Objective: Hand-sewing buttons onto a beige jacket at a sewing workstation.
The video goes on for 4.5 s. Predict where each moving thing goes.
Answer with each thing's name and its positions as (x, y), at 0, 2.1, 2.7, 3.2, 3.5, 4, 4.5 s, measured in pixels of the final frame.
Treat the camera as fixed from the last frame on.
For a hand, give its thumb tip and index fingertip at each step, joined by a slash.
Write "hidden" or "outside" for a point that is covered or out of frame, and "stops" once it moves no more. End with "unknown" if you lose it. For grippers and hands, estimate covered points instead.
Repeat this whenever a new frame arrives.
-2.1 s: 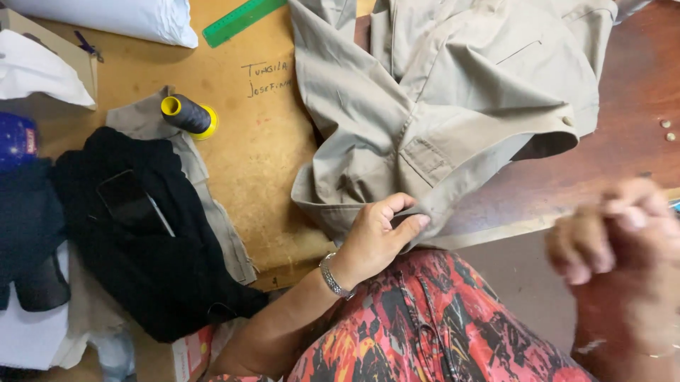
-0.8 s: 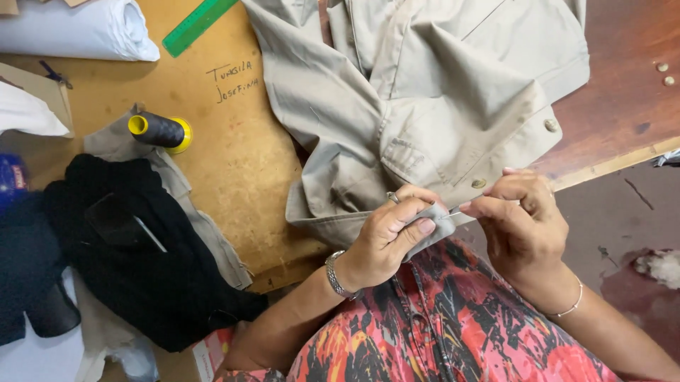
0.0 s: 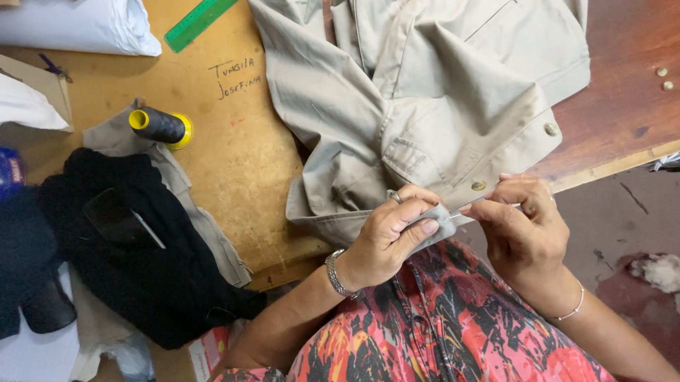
sewing needle with thread: (457, 214) (504, 202) (448, 208) stops
right hand: (479, 201)/(468, 210) (549, 197)/(546, 201) (479, 192)/(456, 202) (466, 192)/(451, 203) (464, 193)/(445, 209) (476, 193)/(449, 207) (465, 209)/(452, 212)

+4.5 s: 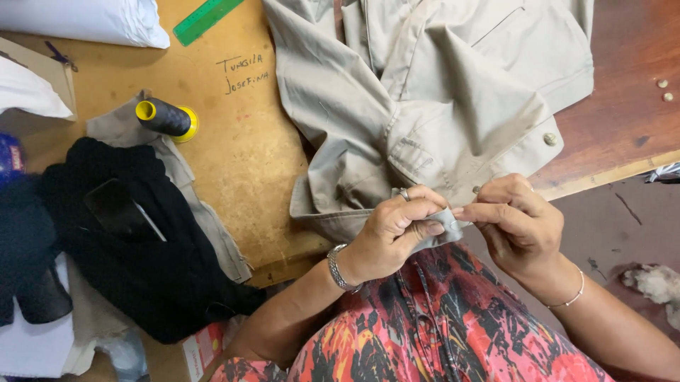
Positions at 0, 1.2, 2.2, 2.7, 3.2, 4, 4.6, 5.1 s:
left hand: (443, 223)/(453, 228) (439, 229)/(442, 229) (428, 202)/(432, 201) (436, 209)/(441, 211) (438, 211)/(444, 220) (445, 210)/(441, 213) (433, 215)/(442, 213) (433, 215)/(440, 216)
right hand: (472, 210)/(459, 212) (469, 214)/(471, 214) outside/(443, 374) (471, 232)/(491, 221) (471, 216)/(472, 200) outside (481, 195)/(465, 199) (478, 195)/(461, 199)

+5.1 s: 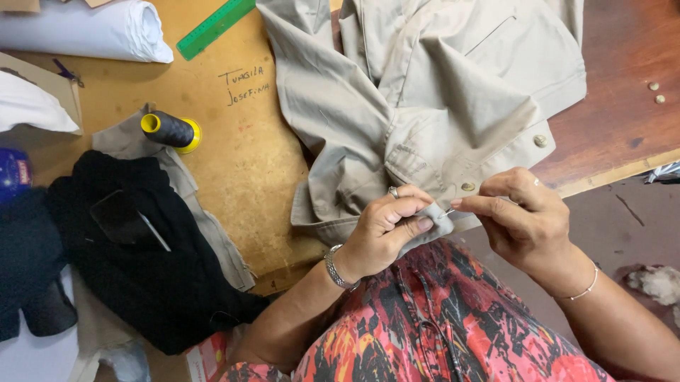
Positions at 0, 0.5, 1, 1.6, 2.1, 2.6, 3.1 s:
sewing needle with thread: (449, 210) (446, 212) (451, 212) (427, 202) (439, 213) (451, 224) (458, 218)
left hand: (432, 219)/(438, 220) (433, 219)/(440, 220) (430, 220)/(440, 218) (430, 209)/(432, 206) (419, 204)/(426, 196) (427, 213)/(436, 208) (428, 216)/(440, 222)
right hand: (475, 199)/(458, 202) (464, 204)/(452, 208) (468, 204)/(458, 200) (438, 214)/(441, 205) (425, 224)/(415, 214) (464, 239)/(458, 237) (463, 218)/(477, 202)

